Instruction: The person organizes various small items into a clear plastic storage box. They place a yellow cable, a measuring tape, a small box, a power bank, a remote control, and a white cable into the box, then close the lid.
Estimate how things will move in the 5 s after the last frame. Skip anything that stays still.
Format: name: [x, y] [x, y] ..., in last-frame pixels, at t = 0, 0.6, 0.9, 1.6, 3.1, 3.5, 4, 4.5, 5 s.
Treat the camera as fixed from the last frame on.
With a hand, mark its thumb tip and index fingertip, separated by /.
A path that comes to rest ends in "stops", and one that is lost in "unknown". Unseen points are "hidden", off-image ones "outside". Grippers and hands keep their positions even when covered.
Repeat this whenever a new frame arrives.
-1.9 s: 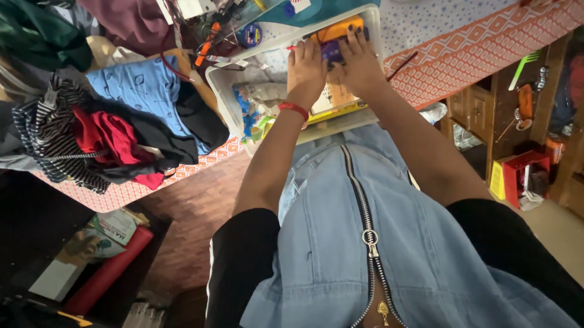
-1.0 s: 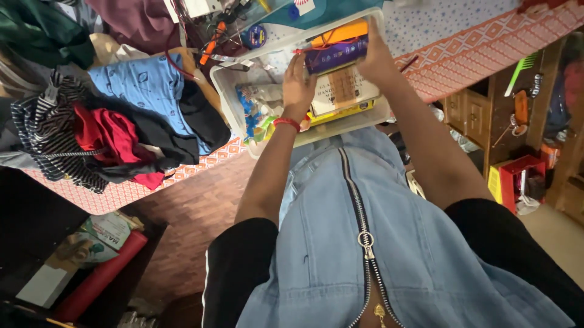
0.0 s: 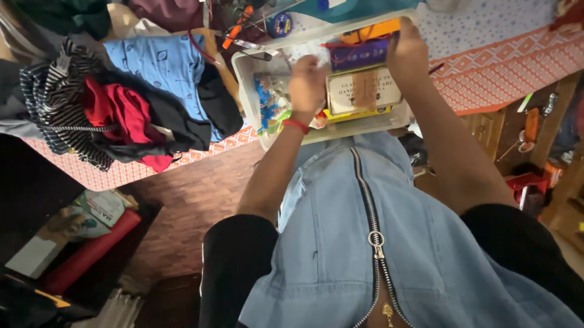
purple box: [360, 56] [313, 93] stops
orange soldering iron with black cord: [237, 27] [249, 6] [247, 11] [299, 57] [310, 107] [308, 106] [313, 103] [321, 69] [308, 79]
left hand: [327, 67]/[321, 55] [257, 15]/[249, 10] [247, 18]/[236, 12] [279, 99]/[249, 48] [292, 97]/[298, 111] [285, 99]/[289, 117] [288, 91]/[282, 103] [308, 66]/[303, 68] [248, 70]/[234, 65]
right hand: [394, 37]/[402, 16] [343, 59]/[342, 44] [348, 51]/[345, 40] [338, 31]/outside [359, 99]/[362, 87] [357, 93]/[359, 89] [371, 95]/[374, 84] [360, 88]/[350, 59] [351, 83]/[350, 58]

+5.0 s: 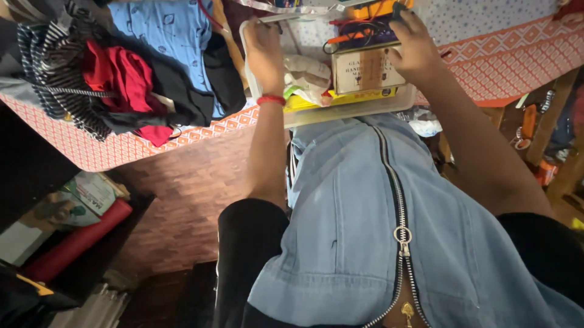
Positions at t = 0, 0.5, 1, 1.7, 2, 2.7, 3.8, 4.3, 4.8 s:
white device wrapped in red and black wires: hidden hidden outside outside outside [395, 38] [292, 47] [296, 33] [311, 66]
left hand: [280, 29]/[264, 23] outside outside [319, 45]/outside [360, 42]/outside unknown
right hand: [389, 52]/[392, 24] [374, 50]/[375, 28] [389, 55]/[390, 37] outside outside [403, 51]/[418, 9] [362, 74]/[364, 49] [369, 82]/[371, 68] [371, 86]/[373, 74]

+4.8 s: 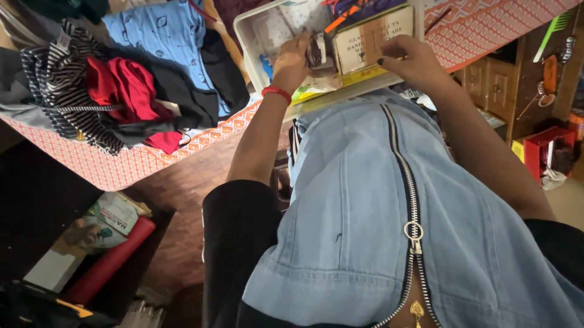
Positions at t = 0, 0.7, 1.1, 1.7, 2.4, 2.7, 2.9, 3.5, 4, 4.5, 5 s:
white device wrapped in red and black wires: [315, 53] [315, 50] [321, 40] [314, 49] stops
blue and yellow glue tube: hidden hidden hidden outside outside [308, 14] [301, 25] [290, 31] stops
flat translucent plastic case: hidden hidden hidden outside outside outside outside [334, 44] [327, 43] [381, 41] [387, 28]
left hand: [309, 66]/[309, 30] [320, 64]/[300, 27] [322, 35]/[318, 24] outside [310, 29]/[305, 1] [283, 43]/[286, 22] [279, 45]/[281, 26] [285, 63]/[294, 43] [297, 65]/[298, 49] [348, 79]/[353, 69] [350, 48]/[352, 43]
right hand: [384, 62]/[384, 49] [371, 65]/[374, 52] [380, 38]/[383, 23] outside unknown

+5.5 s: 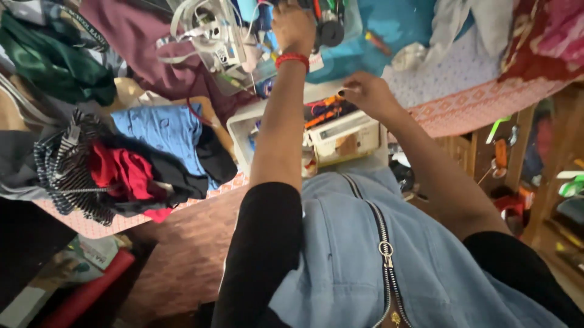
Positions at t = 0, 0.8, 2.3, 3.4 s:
black corded tool with teal button: [306, 11] [346, 47] [375, 85] [343, 84]
left hand: [313, 10]/[295, 4] [327, 58]/[313, 44] [300, 73]/[294, 74] [320, 125]/[318, 100]
right hand: [345, 94]/[348, 83] [345, 80]/[338, 44] [360, 166]/[367, 127] [335, 123]/[361, 91]

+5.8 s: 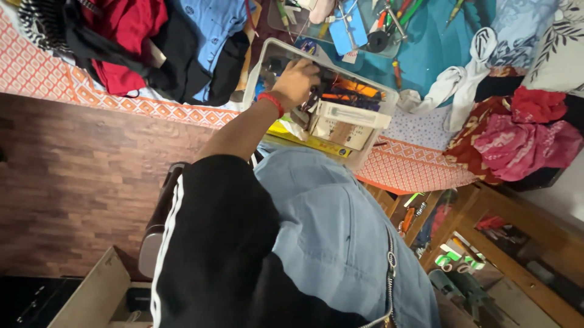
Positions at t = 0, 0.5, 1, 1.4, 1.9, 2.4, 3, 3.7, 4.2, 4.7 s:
black corded tool with teal button: [297, 75] [321, 91] stops
white tape roll: hidden hidden outside [401, 107] [525, 97] [562, 104] [476, 94] [504, 99] [486, 131] [499, 129]
left hand: [309, 87]/[316, 84] outside [318, 12]/[318, 9] [394, 95]/[391, 99] [436, 110]/[453, 93] [390, 77]/[391, 66] [438, 83]/[464, 50] [441, 78]/[459, 54] [450, 103]/[476, 82] [440, 93]/[460, 86]

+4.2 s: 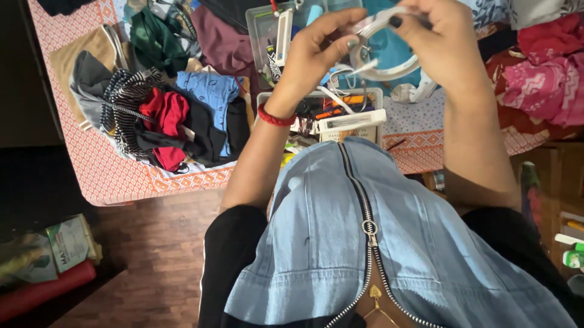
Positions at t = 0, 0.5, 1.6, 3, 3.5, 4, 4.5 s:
white tape roll: [391, 44] [400, 37] [373, 44] [376, 51] [369, 61] [408, 43] [395, 49]
left hand: [356, 43]/[362, 17] [342, 41]/[360, 28] [348, 60]/[349, 29] [347, 70]/[343, 42] [357, 70]/[356, 46] [362, 73]/[361, 38] [358, 59]/[360, 38]
right hand: [395, 24]/[396, 21] outside/[433, 10] [382, 50]/[392, 31] [403, 55]/[410, 39] [382, 66]/[386, 53] [468, 36]/[457, 30] [407, 54]/[419, 24]

